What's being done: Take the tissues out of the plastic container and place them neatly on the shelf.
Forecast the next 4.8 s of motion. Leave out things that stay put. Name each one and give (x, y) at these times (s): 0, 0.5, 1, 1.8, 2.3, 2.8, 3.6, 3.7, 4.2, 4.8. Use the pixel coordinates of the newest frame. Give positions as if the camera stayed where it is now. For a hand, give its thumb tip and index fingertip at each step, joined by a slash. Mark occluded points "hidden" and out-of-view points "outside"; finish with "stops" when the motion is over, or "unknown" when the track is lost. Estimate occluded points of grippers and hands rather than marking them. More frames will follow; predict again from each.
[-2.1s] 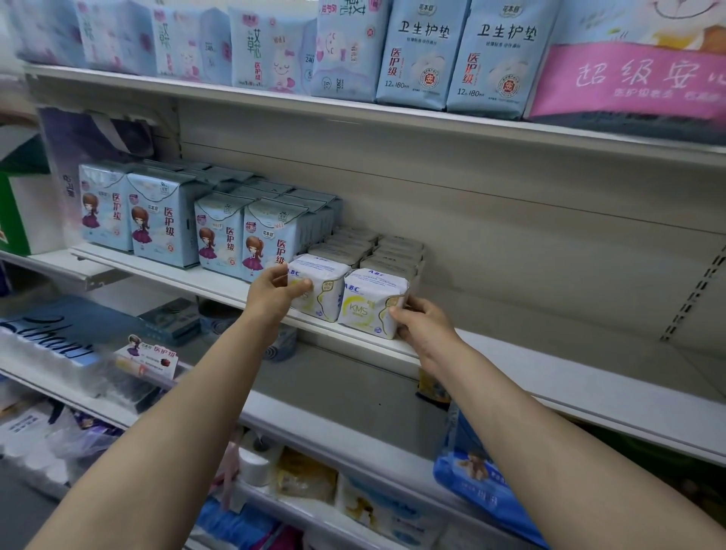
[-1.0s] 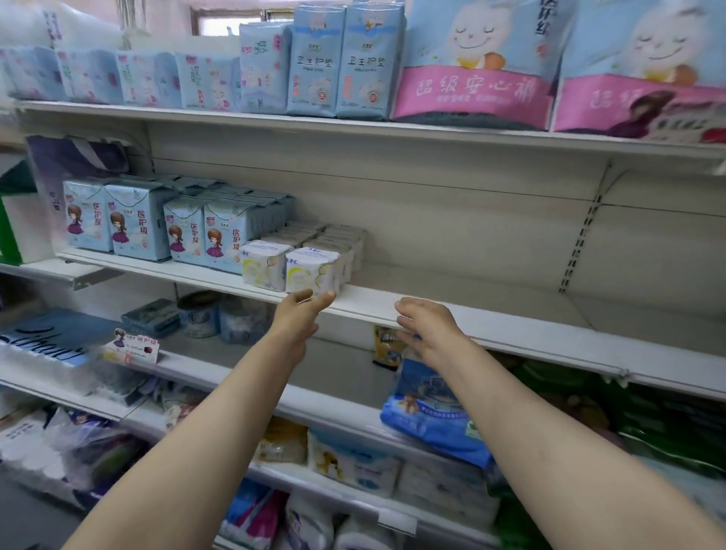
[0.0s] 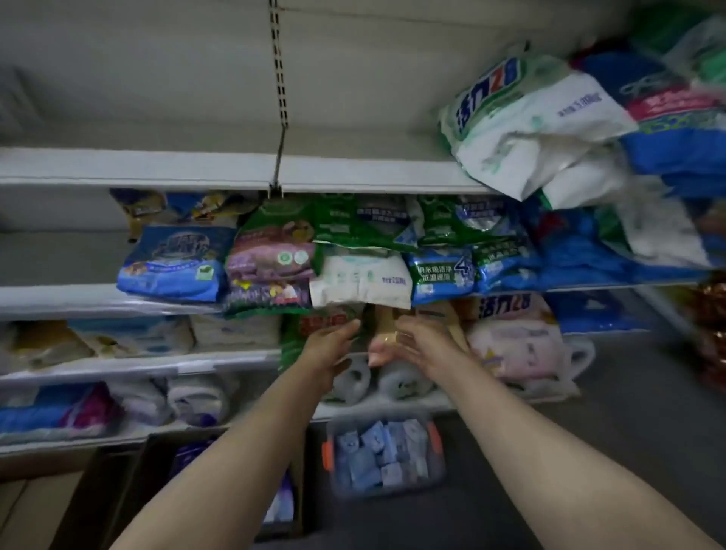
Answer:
white and yellow ABC tissue pack: (392, 474) (392, 474) (392, 474) (392, 474) (392, 474) (392, 474) (397, 469) (390, 466) (371, 459) (363, 456)
white and yellow ABC tissue pack: (415, 434) (415, 434) (415, 434) (415, 434) (415, 434) (415, 434) (415, 434) (415, 434) (392, 440) (388, 445)
left hand: (361, 326)/(357, 332) (380, 373)/(371, 380) (373, 397)/(367, 405) (396, 437)/(392, 446) (396, 455)/(384, 461) (408, 455)/(388, 459) (397, 466)/(386, 468) (389, 457)/(383, 467) (357, 447)/(367, 461) (367, 458)/(364, 460)
right hand: (399, 330)/(393, 329) (434, 396)/(432, 397) (413, 421)/(419, 424) (434, 448)/(435, 453) (414, 440)/(418, 450) (414, 436)/(415, 439) (410, 432)/(402, 441) (408, 432)/(402, 440) (400, 439)/(399, 435) (389, 432)/(390, 439)

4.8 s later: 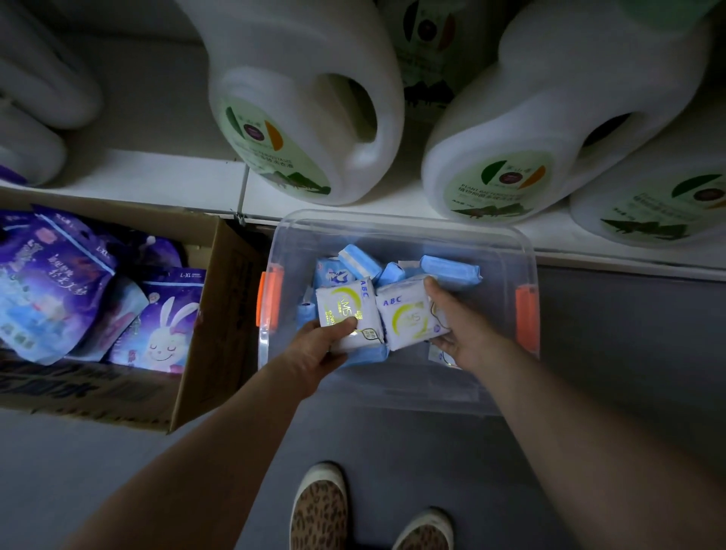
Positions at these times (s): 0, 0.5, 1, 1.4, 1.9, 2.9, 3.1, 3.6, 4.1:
white and yellow ABC tissue pack: (349, 315) (345, 319) (211, 414) outside hidden hidden hidden hidden hidden
white and yellow ABC tissue pack: (412, 312) (452, 321) (574, 369) hidden hidden hidden hidden hidden hidden
left hand: (356, 323)/(352, 320) (351, 325)/(347, 328) (170, 380)/(243, 365) outside unknown
right hand: (420, 281)/(421, 292) (461, 271)/(462, 298) unknown

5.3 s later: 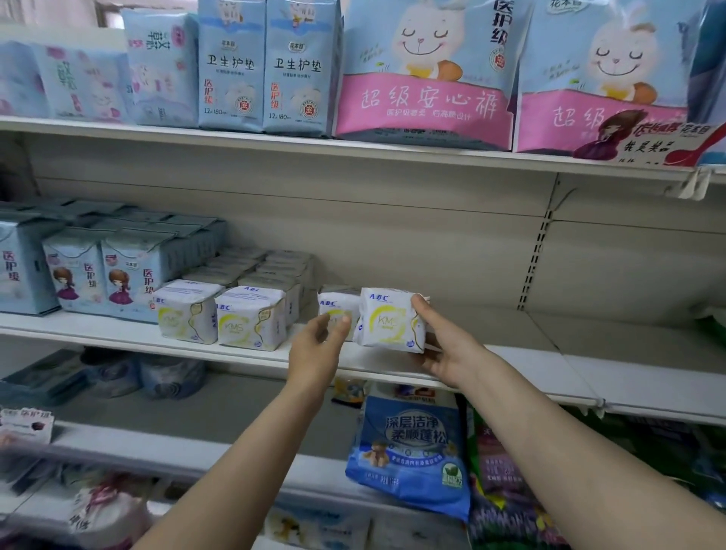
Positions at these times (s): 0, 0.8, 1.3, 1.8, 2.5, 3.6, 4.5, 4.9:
white and yellow ABC tissue pack: (338, 312) (346, 290) (346, 290) (346, 290) (346, 290) hidden hidden hidden
white and yellow ABC tissue pack: (391, 320) (348, 329) (342, 323) (337, 320) (337, 320) hidden hidden hidden
left hand: (345, 317)/(327, 314) (331, 341)/(325, 324) (323, 333)/(327, 314) (335, 328)/(307, 320) outside outside outside outside
right hand: (409, 298)/(404, 317) (365, 336)/(372, 326) (371, 343)/(352, 317) (391, 336)/(393, 326) outside/(648, 545) outside outside outside

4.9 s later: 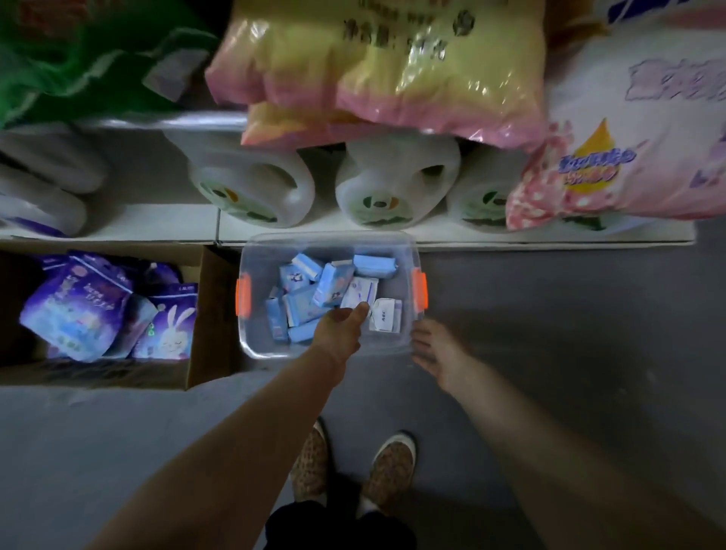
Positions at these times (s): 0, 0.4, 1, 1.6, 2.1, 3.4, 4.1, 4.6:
white and yellow ABC tissue pack: (386, 315) (386, 315) (386, 315) (372, 305) (358, 305) (391, 286) stops
left hand: (366, 306)/(365, 319) (372, 297)/(366, 312) (372, 298)/(368, 302) (377, 306)/(357, 298) (362, 312)/(347, 303) (351, 293)/(357, 302) (380, 279)/(378, 290) (363, 311)/(362, 309)
right hand: (419, 323)/(408, 329) (394, 294)/(384, 311) (389, 294)/(387, 306) (396, 297)/(380, 298) (382, 286)/(364, 294) (397, 279)/(400, 273) (395, 280)/(403, 272) (397, 283)/(406, 273)

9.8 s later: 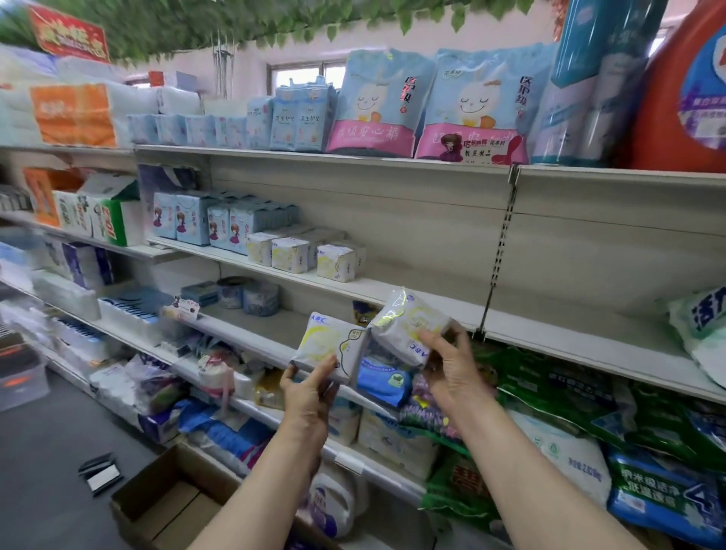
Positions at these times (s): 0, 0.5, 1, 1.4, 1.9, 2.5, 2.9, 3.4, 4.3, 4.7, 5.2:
white and yellow ABC tissue pack: (410, 327) (398, 286) (378, 272) (368, 266) (363, 258) (346, 254) (345, 250) (337, 247) (324, 256) (314, 259) (318, 263)
white and yellow ABC tissue pack: (331, 347) (340, 294) (338, 262) (331, 250) (328, 253) (324, 253) (322, 253) (320, 252) (299, 244) (309, 244) (320, 243)
left hand: (337, 358)/(309, 356) (348, 300)/(327, 303) (340, 270)/(329, 272) (330, 258)/(320, 254) (327, 259)/(318, 255) (322, 259)/(315, 257) (315, 254)/(314, 255) (320, 256)/(317, 255) (288, 241)/(309, 252) (304, 255)/(314, 253) (307, 259)/(318, 254)
right hand: (414, 336)/(433, 320) (405, 286)/(414, 289) (377, 268)/(403, 269) (364, 262)/(383, 265) (362, 256)/(366, 261) (352, 261)/(353, 258) (353, 255)/(351, 255) (346, 251)/(340, 251) (325, 257)/(334, 263) (315, 265)/(325, 262) (316, 269)/(327, 265)

